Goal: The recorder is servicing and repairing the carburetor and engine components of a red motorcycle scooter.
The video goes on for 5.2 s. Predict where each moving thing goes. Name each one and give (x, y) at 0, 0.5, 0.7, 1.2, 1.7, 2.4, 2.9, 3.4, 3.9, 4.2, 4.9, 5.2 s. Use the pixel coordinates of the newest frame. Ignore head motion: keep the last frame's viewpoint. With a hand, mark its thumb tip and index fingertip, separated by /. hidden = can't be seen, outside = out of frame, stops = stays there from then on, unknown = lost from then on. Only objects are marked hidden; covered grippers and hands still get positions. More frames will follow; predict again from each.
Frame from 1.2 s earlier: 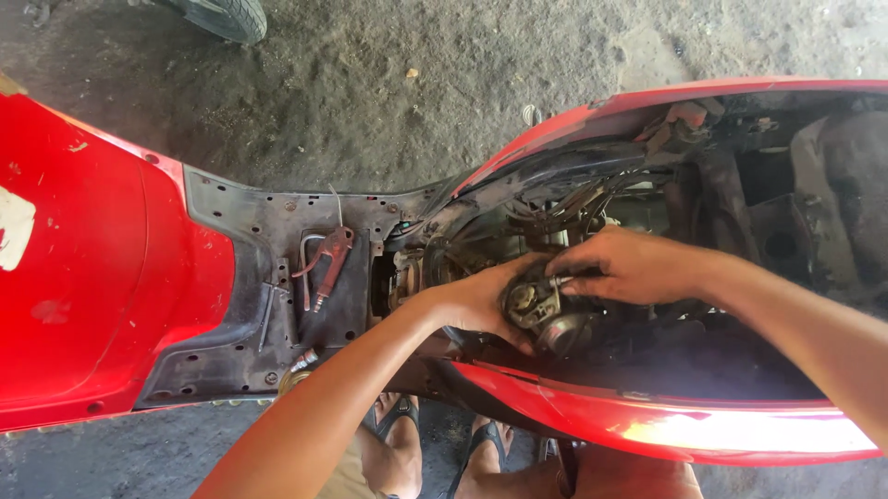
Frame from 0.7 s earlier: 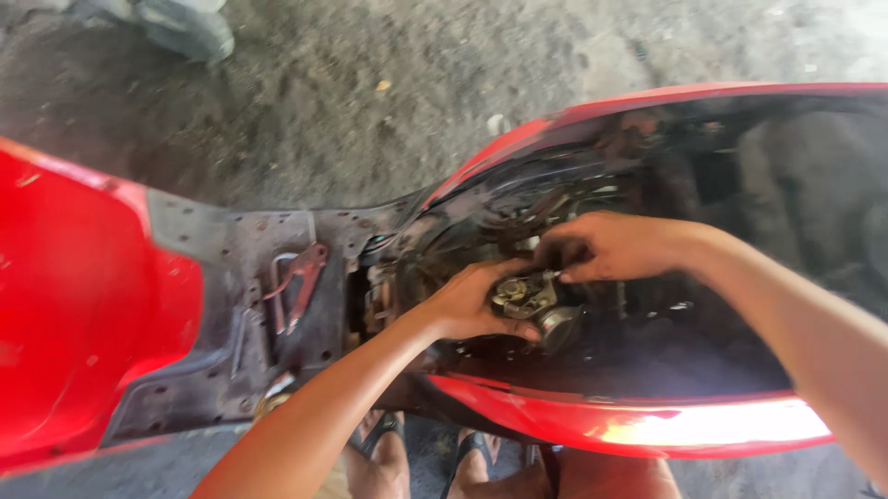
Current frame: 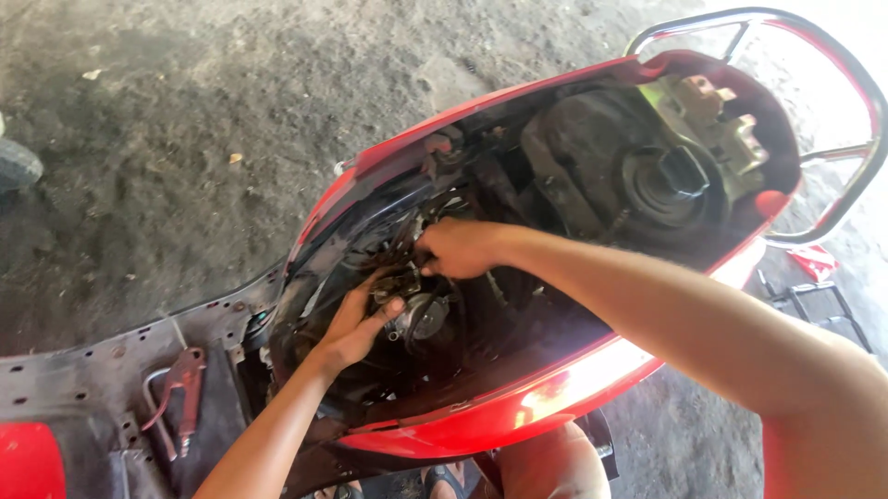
metal carburetor with short hose: (413, 306) (414, 320) (417, 329) (419, 336) (431, 341) (407, 365) (396, 378) (396, 390) (391, 389) (391, 384) (399, 378) (405, 376)
left hand: (405, 304)/(399, 267) (402, 297)/(409, 290) (404, 306)/(418, 298) (400, 314)/(418, 300) (420, 334)/(415, 304) (405, 394)/(395, 318) (389, 417)/(383, 329) (393, 435)/(376, 336) (391, 435)/(374, 335) (388, 423)/(376, 334) (390, 417)/(385, 336) (402, 419)/(385, 332)
right hand: (426, 277)/(421, 265) (448, 301)/(453, 286) (414, 317)/(429, 305) (437, 351)/(400, 293) (468, 363)/(401, 300) (389, 298)/(377, 274) (453, 270)/(454, 271) (446, 285)/(431, 280) (431, 294)/(415, 272) (408, 276)/(382, 247) (398, 293)/(367, 276) (404, 302)/(367, 285)

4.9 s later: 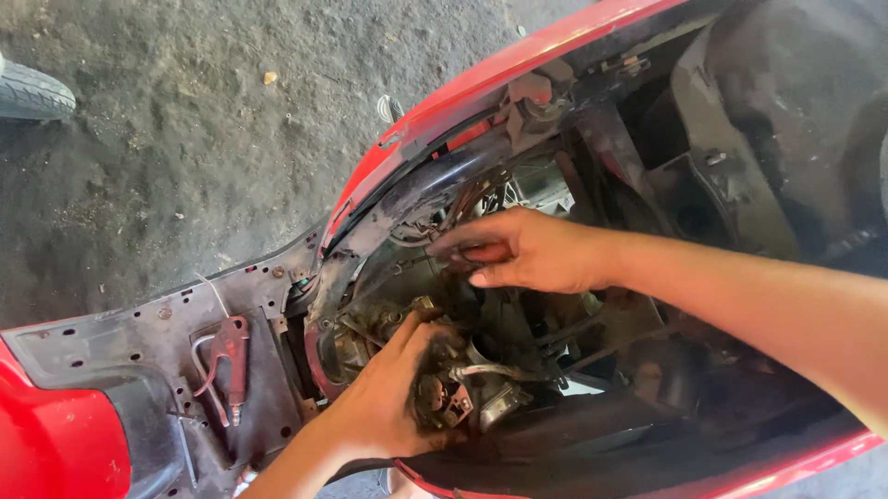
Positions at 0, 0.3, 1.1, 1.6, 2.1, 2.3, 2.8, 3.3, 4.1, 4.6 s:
metal carburetor with short hose: (466, 391) (474, 390) (473, 372) (461, 353) (454, 351) (450, 352) (450, 348) stops
left hand: (453, 439)/(451, 333) (468, 445)/(451, 327) (460, 408)/(440, 309) (443, 368)/(435, 313) (439, 350)/(434, 301) (434, 356)/(437, 300) (431, 356)/(439, 285) stops
right hand: (475, 285)/(433, 254) (480, 290)/(431, 259) (479, 272)/(461, 250) (475, 296)/(472, 277) (519, 366)/(530, 356) (511, 356)/(531, 350) (518, 337)/(535, 328) (529, 324)/(544, 313) (523, 330)/(534, 318) (521, 330)/(535, 320)

